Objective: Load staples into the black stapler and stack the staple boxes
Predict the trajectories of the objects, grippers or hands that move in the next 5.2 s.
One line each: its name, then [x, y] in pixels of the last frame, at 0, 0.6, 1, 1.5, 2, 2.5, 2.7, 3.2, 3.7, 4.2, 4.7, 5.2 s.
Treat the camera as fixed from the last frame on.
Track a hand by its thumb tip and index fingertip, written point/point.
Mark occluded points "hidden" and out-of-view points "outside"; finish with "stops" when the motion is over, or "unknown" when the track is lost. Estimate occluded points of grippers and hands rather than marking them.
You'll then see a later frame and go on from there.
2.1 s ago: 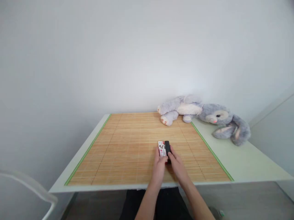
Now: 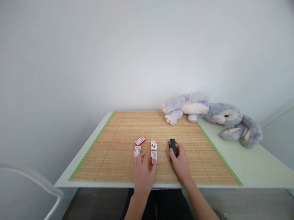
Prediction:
black stapler: [173, 148] [171, 147] [159, 151] [151, 149] [160, 149] stops
larger red and white staple box: [153, 157] [155, 161] [159, 167] [159, 167] [159, 167] [159, 167] [157, 166] [157, 165] [157, 165] [157, 164] [156, 165] [154, 165]
left hand: [152, 160]/[149, 153] [156, 164]/[156, 157] [155, 166]/[155, 156] [152, 165]/[153, 156] [152, 166]/[152, 154] [152, 168]/[151, 156] [155, 173]/[153, 164] [154, 170]/[155, 162] [147, 170]/[148, 161] [149, 167]/[146, 151] [151, 169]/[147, 152] [150, 171]/[148, 152]
right hand: [173, 149]/[175, 143] [171, 150]/[173, 147] [162, 154]/[159, 148] [147, 154]/[148, 148] [175, 146]/[175, 141] [185, 151]/[184, 141] [187, 148]/[185, 147] [166, 161]/[164, 168] [165, 170]/[162, 163] [160, 160]/[159, 152] [153, 152]/[152, 152] [150, 150]/[150, 151]

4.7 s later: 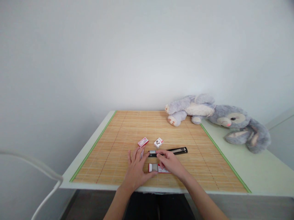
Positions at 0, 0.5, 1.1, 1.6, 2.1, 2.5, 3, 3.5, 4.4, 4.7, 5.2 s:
black stapler: [169, 152] [169, 152] [169, 152] [169, 152] [169, 152] [169, 152] [169, 152] [169, 152] [158, 150] [156, 151] [172, 154]
larger red and white staple box: [160, 168] [158, 168] [152, 168] [153, 167] [155, 168] [161, 167] [157, 167] stops
strip of silver staples: [153, 152] [154, 152] hidden hidden [155, 165] hidden hidden hidden hidden hidden hidden
left hand: [155, 172]/[151, 154] [154, 174]/[151, 154] [151, 173]/[152, 164] [153, 173]/[152, 164] [154, 174]/[152, 165] [154, 174]/[152, 164] [154, 176]/[153, 164] [152, 168]/[151, 155] [148, 162]/[152, 156] [149, 164]/[152, 156] [138, 154]/[136, 145]
right hand: [157, 154]/[155, 154] [154, 152]/[154, 153] [155, 169]/[153, 168] [157, 169]/[155, 170] [160, 167]/[158, 167] [170, 171]/[167, 166] [164, 172]/[162, 170] [189, 155]/[188, 143] [156, 151]/[156, 145] [153, 155]/[153, 149] [170, 156]/[169, 150]

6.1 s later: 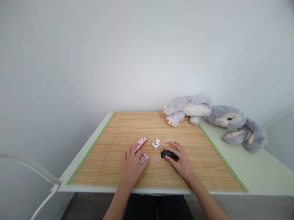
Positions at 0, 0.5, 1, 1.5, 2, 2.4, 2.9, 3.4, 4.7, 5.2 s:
black stapler: [170, 155] [170, 155] [170, 155] [170, 154] [170, 154] [170, 154] [170, 154] [170, 154] [157, 158] [133, 157]
larger red and white staple box: [144, 159] [140, 152] [139, 153] [121, 159] [120, 159] [120, 161] [120, 161] hidden [118, 158] [123, 160]
white staple box with black picture: [156, 144] [156, 144] [156, 144] [156, 144] [156, 144] [156, 144] [143, 145] [127, 148] [123, 149] [123, 149]
small red and white staple box: [142, 141] [142, 141] [141, 142] [119, 147] stops
small red and white staple box: [137, 148] [137, 146] hidden hidden hidden [112, 161] [112, 161] hidden hidden hidden
left hand: [147, 159]/[145, 156] [144, 153]/[142, 147] [142, 152]/[141, 146] [124, 155]/[119, 152] [125, 156]/[119, 152] [144, 153]/[145, 147] [143, 148]/[142, 148] [128, 151]/[126, 151] [124, 155]/[120, 150] [120, 154]/[121, 150]
right hand: [168, 156]/[167, 149] [168, 156]/[167, 149] [168, 156]/[167, 149] [168, 156]/[167, 149] [168, 156]/[167, 149] [168, 156]/[167, 149] [168, 156]/[167, 149] [168, 156]/[167, 149] [159, 170]/[156, 158] [133, 169]/[135, 158]

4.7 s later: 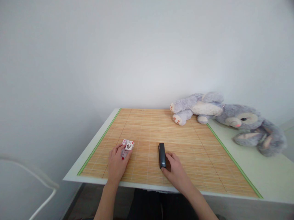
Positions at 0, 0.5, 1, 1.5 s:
black stapler: [162, 155] [138, 153] [132, 154] [132, 154]
left hand: [130, 151]/[126, 145] [126, 150]/[127, 146] [124, 150]/[126, 147] [124, 150]/[125, 147]
right hand: [165, 168]/[162, 156] [139, 166]/[140, 155] [133, 167]/[134, 156] [132, 168]/[133, 155]

